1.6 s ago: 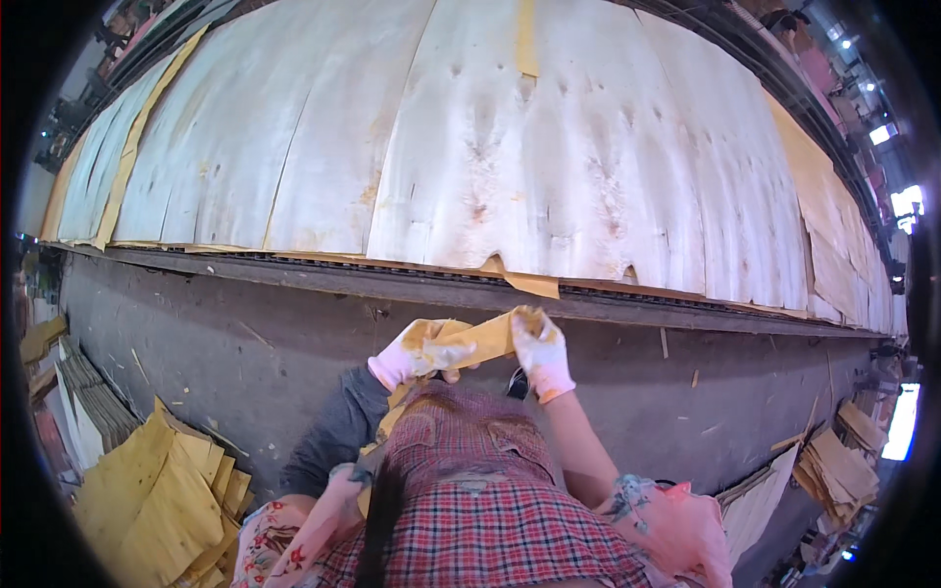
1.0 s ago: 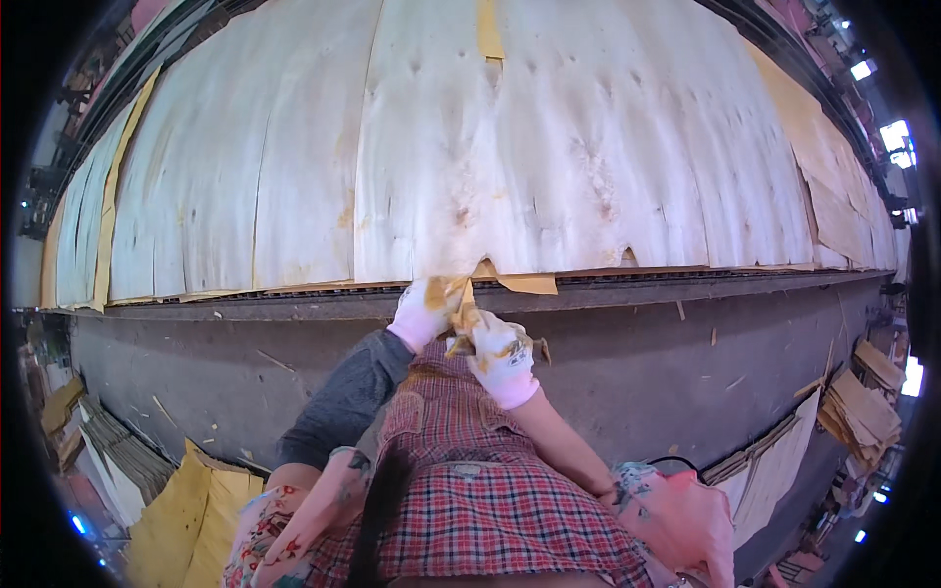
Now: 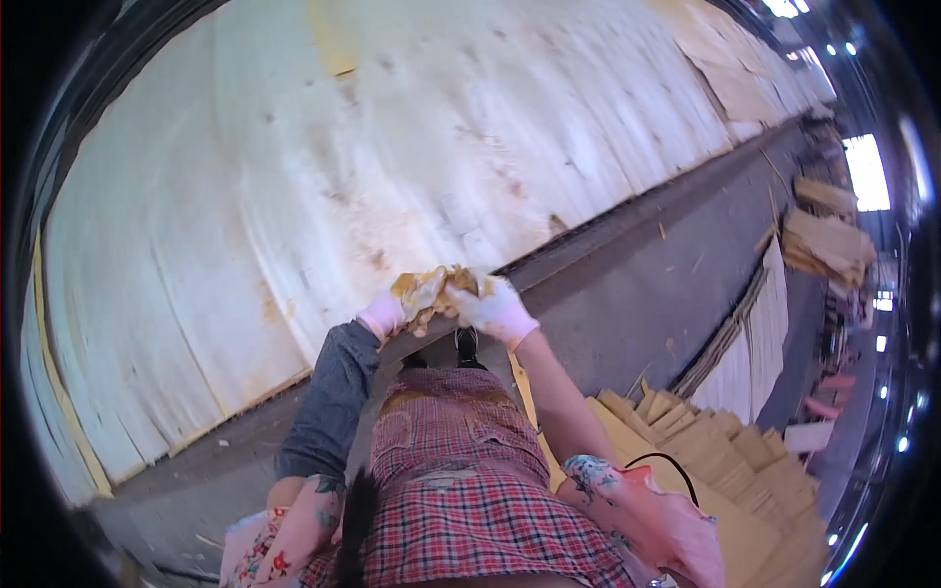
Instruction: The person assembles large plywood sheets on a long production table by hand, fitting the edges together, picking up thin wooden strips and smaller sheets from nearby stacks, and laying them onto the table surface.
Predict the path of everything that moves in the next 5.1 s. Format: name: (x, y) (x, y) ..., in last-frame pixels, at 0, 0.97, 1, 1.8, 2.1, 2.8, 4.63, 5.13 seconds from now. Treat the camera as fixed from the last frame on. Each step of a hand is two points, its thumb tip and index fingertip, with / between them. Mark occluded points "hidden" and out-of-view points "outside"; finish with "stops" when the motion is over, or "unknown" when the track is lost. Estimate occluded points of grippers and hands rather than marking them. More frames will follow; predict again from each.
thin wooden veneer strip: (453, 291) (523, 242) (523, 240) hidden hidden hidden hidden hidden
dark-handled cutting tool: (463, 281) (541, 238) (541, 239) (363, 386) (345, 346) (376, 535) (193, 151) (197, 421)
left hand: (443, 278)/(447, 294) (511, 227)/(497, 201) (505, 228)/(490, 203) (430, 515)/(431, 526) (521, 506)/(521, 519) (521, 519)/(523, 517) (96, 407)/(99, 387) (178, 391)/(199, 394)
right hand: (455, 288)/(460, 284) (538, 238)/(536, 251) (537, 240)/(538, 255) (312, 413)/(334, 416) (300, 401)/(323, 395) (365, 570)/(383, 555) (181, 115)/(190, 76) (280, 202)/(298, 221)

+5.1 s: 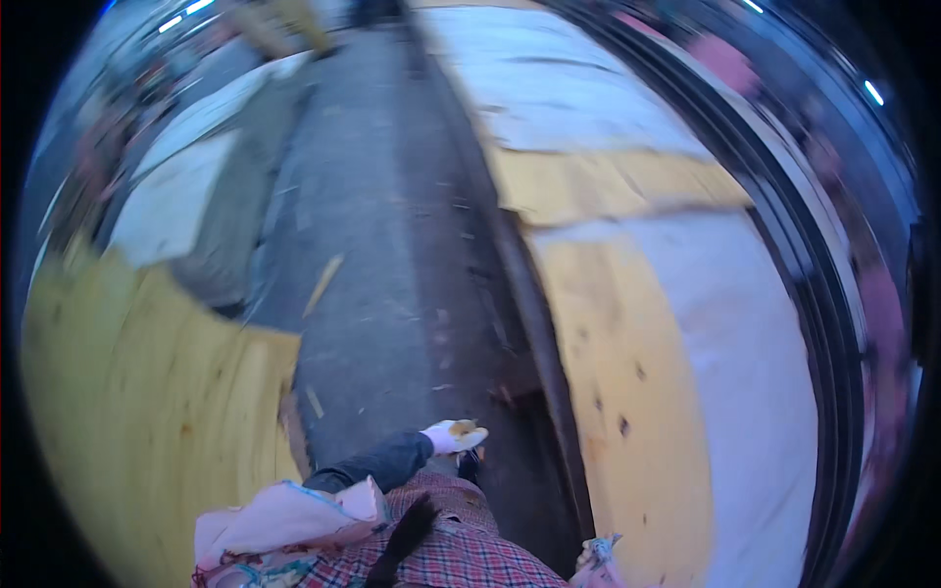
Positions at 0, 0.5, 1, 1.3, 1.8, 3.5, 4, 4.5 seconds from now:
dark-handled cutting tool: (460, 490) (302, 384) (101, 379) (121, 381) (202, 382) (359, 343) (606, 393) (662, 469)
wide yellow veneer sheet: (147, 419) (147, 419) (136, 481) (149, 491) (185, 527) (219, 172) (639, 75) (744, 246)
left hand: (480, 433)/(468, 443) (267, 508)/(273, 508) (230, 495)/(236, 493) (146, 453)/(153, 458) (172, 456)/(173, 452) unknown
right hand: (595, 540)/(577, 546) (270, 352)/(277, 366) (101, 381)/(102, 370) (122, 383)/(120, 375) (170, 357)/(177, 363) (381, 289)/(386, 289) (664, 372)/(661, 371) (708, 488)/(704, 480)

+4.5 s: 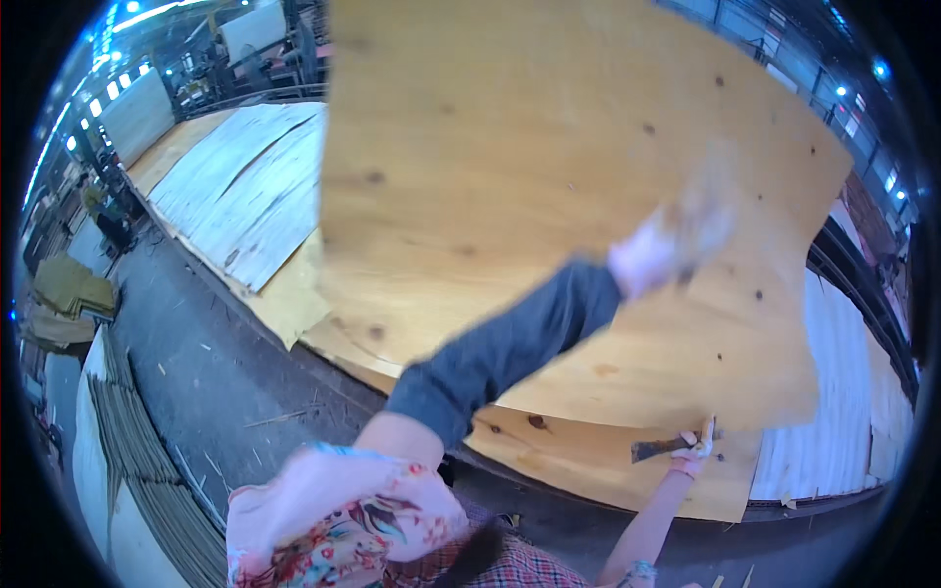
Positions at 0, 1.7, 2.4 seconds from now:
dark-handled cutting tool: (665, 445) (674, 379) (659, 355)
wide yellow veneer sheet: (566, 220) (609, 247) (583, 234)
left hand: (698, 235)/(704, 223) (504, 286)/(504, 281) (494, 258)/(491, 262)
right hand: (713, 422)/(704, 417) (701, 353)/(699, 360) (686, 335)/(678, 337)

